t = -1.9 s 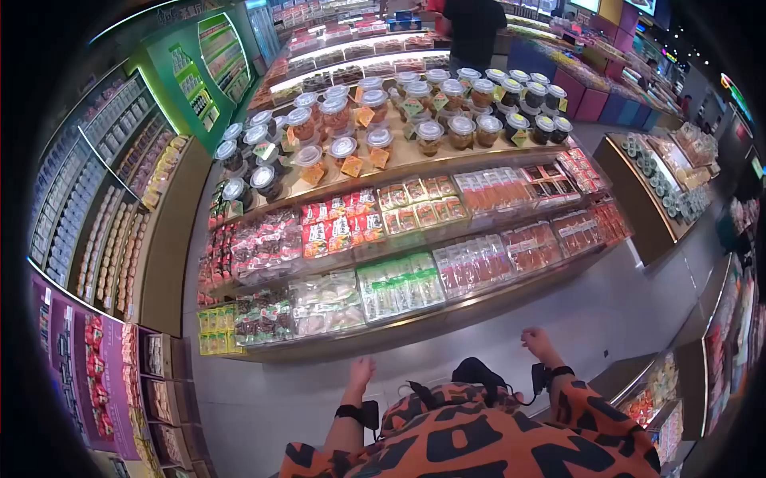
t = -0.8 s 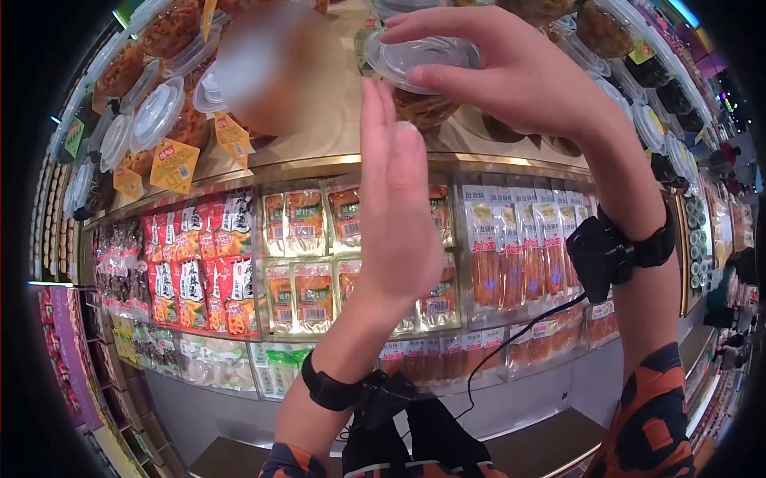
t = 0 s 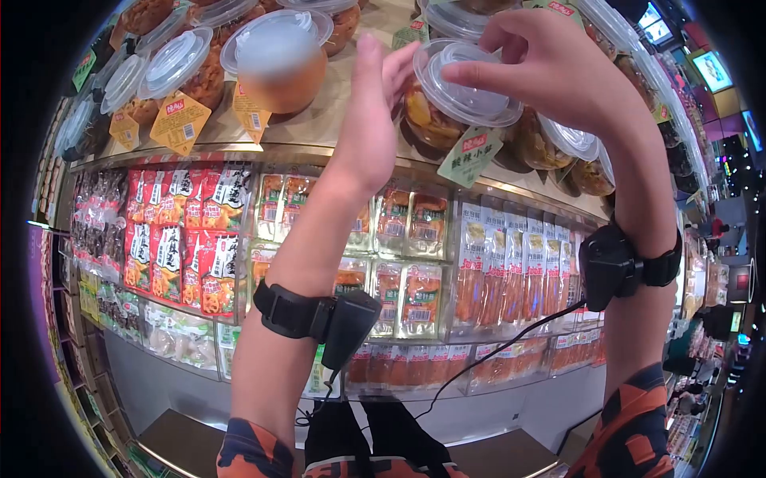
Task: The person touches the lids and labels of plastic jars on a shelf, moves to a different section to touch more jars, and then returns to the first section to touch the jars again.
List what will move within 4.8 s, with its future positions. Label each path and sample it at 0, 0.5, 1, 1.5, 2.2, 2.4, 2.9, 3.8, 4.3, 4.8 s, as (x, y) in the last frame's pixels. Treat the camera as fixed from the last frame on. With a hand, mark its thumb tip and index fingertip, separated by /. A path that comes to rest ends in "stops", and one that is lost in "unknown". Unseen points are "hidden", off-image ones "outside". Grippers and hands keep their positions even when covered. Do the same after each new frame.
clear jar of yellow bamboo shoots with green tag: (551, 139) (551, 139) (561, 133) (574, 149) (565, 140) (567, 142) (560, 135) (555, 131) stops
clear jar of yellow bamboo shoots with green tag: (594, 172) (594, 172) (594, 172) (594, 172) (594, 172) (594, 172) (594, 172) (594, 172) (602, 163) (584, 159)
left hand: (358, 38)/(421, 50) (322, 74)/(399, 67) (561, 265)/(527, 161) (527, 141)/(513, 107) (543, 202)/(512, 165) (543, 200)/(524, 176) (544, 242)/(552, 219) (513, 267)/(511, 240) (579, 309)/(569, 268) (601, 218)/(574, 183)
right hand: (469, 62)/(511, 69) (446, 57)/(512, 74) (577, 130)/(567, 92) (585, 126)/(589, 108) (575, 107)/(596, 110) (580, 123)/(600, 113) (558, 194)/(548, 179) (647, 158)/(650, 138) (629, 166)/(619, 129) (628, 171)/(619, 134)

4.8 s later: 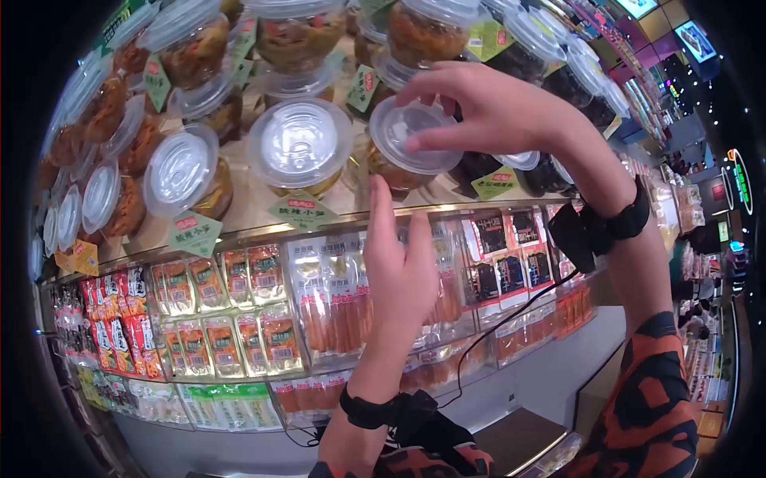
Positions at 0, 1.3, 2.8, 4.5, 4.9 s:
left hand: (416, 216)/(379, 184) (409, 211)/(373, 192) (418, 223)/(359, 183) unknown
right hand: (416, 146)/(408, 101) (455, 131)/(457, 114) (417, 144)/(413, 106) unknown

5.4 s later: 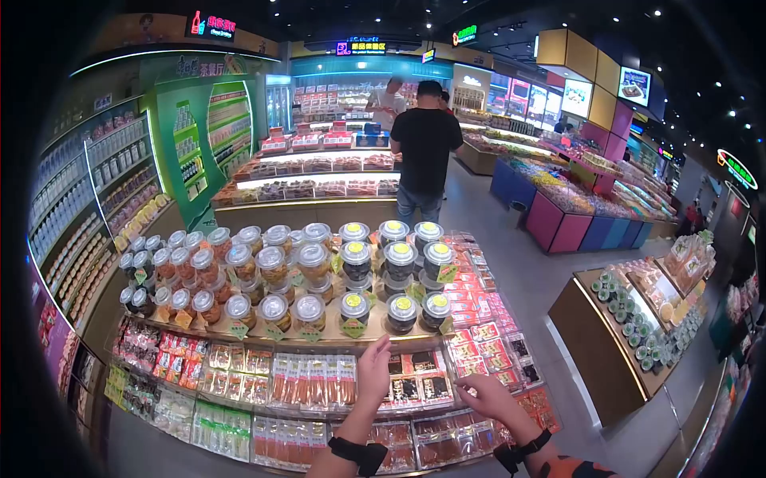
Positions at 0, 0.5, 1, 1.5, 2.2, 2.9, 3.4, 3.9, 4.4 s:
left hand: (387, 351)/(386, 335) (397, 344)/(385, 330) (396, 334)/(379, 319) (413, 342)/(393, 325) (421, 347)/(413, 335) (390, 327)/(386, 315) (403, 335)/(389, 321) (409, 338)/(398, 328) (448, 329)/(442, 329)
right hand: (458, 392)/(457, 385) (401, 311)/(403, 299) (400, 309)/(399, 296) (396, 308)/(393, 298) (401, 305)/(397, 291) (409, 306)/(393, 298) (428, 296)/(412, 291) (439, 307)/(439, 296) (454, 301)/(457, 298)

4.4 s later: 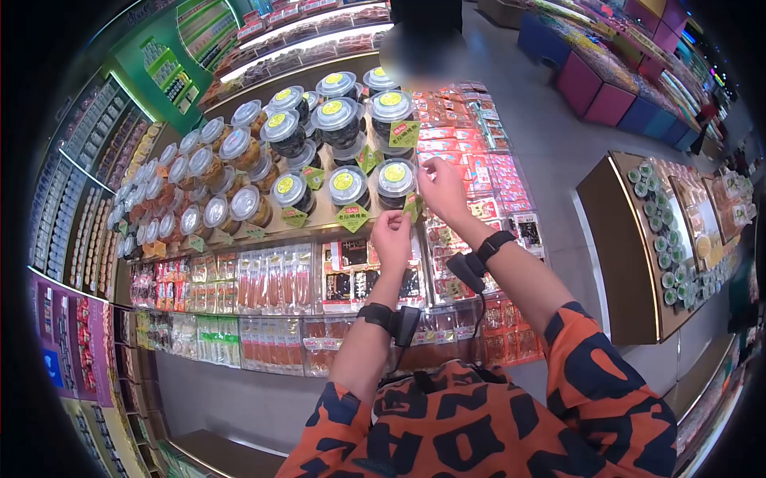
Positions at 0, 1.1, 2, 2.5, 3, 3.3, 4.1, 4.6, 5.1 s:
jar of dark pickles with yellow lid sticker: (347, 189) (347, 189) (347, 189) (347, 189) (347, 189) (345, 188) (345, 188) (337, 187) (328, 187)
left hand: (409, 214)/(402, 212) (402, 187)/(404, 173) (395, 190)/(404, 173) (386, 211)/(380, 193) (391, 212)/(371, 189) (352, 203)/(336, 190) (350, 182)/(335, 166) (282, 167)/(321, 153) (299, 154)/(322, 148)
right hand: (412, 175)/(421, 170) (420, 209)/(417, 207) (403, 218)/(392, 232) (427, 172)/(427, 170) (400, 179)/(410, 162) (407, 175)/(414, 154) (503, 265)/(510, 245) (313, 111)/(324, 96) (318, 114)/(342, 103)

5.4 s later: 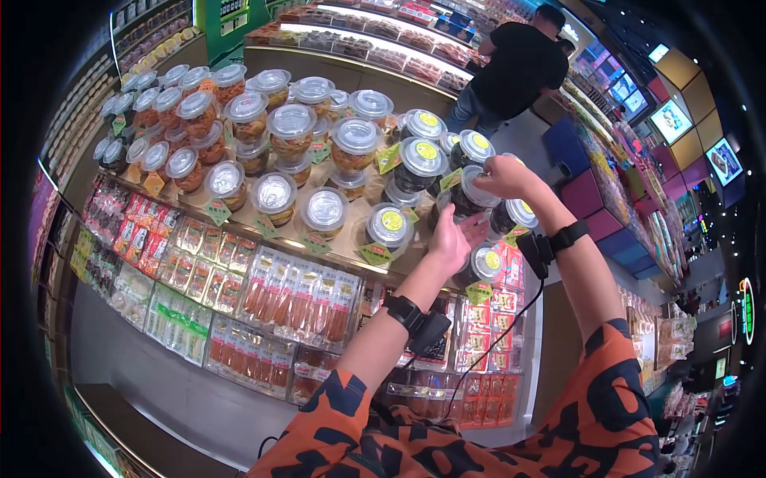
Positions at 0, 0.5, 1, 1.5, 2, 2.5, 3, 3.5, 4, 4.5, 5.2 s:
left hand: (452, 205)/(458, 206) (470, 234)/(449, 216) (474, 236)/(450, 214) (478, 255)/(466, 230) (411, 217)/(410, 199) (382, 173)/(377, 172) (361, 179)/(387, 190) (385, 192)/(405, 193) (399, 212)/(388, 204) (410, 193)/(397, 183) (415, 215)/(419, 200)
right hand: (477, 182)/(490, 178) (484, 190)/(473, 171) (488, 188)/(472, 173) (476, 176)/(473, 165) (473, 177)/(465, 161) (411, 164)/(430, 146) (421, 163)/(419, 143) (419, 158)/(409, 136) (427, 162)/(416, 143) stops

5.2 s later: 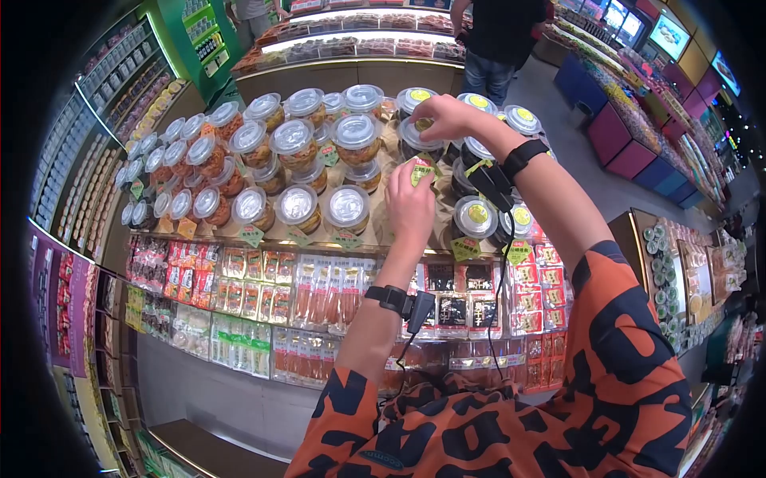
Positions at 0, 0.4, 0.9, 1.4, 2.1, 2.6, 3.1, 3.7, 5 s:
left hand: (430, 190)/(429, 174) (439, 180)/(414, 155) (416, 169)/(409, 165) (403, 162)/(401, 161) (325, 344)/(330, 332) (336, 378)/(343, 366) (335, 461)/(339, 450) outside/(282, 471) (132, 424)/(136, 420)
right hand: (425, 137)/(412, 121) (424, 138)/(411, 121) (424, 138)/(413, 122) (424, 139)/(413, 120) (535, 278)/(534, 261) (521, 358)/(521, 345) (512, 410)/(510, 396) (402, 445)/(398, 430) (129, 361)/(132, 355)

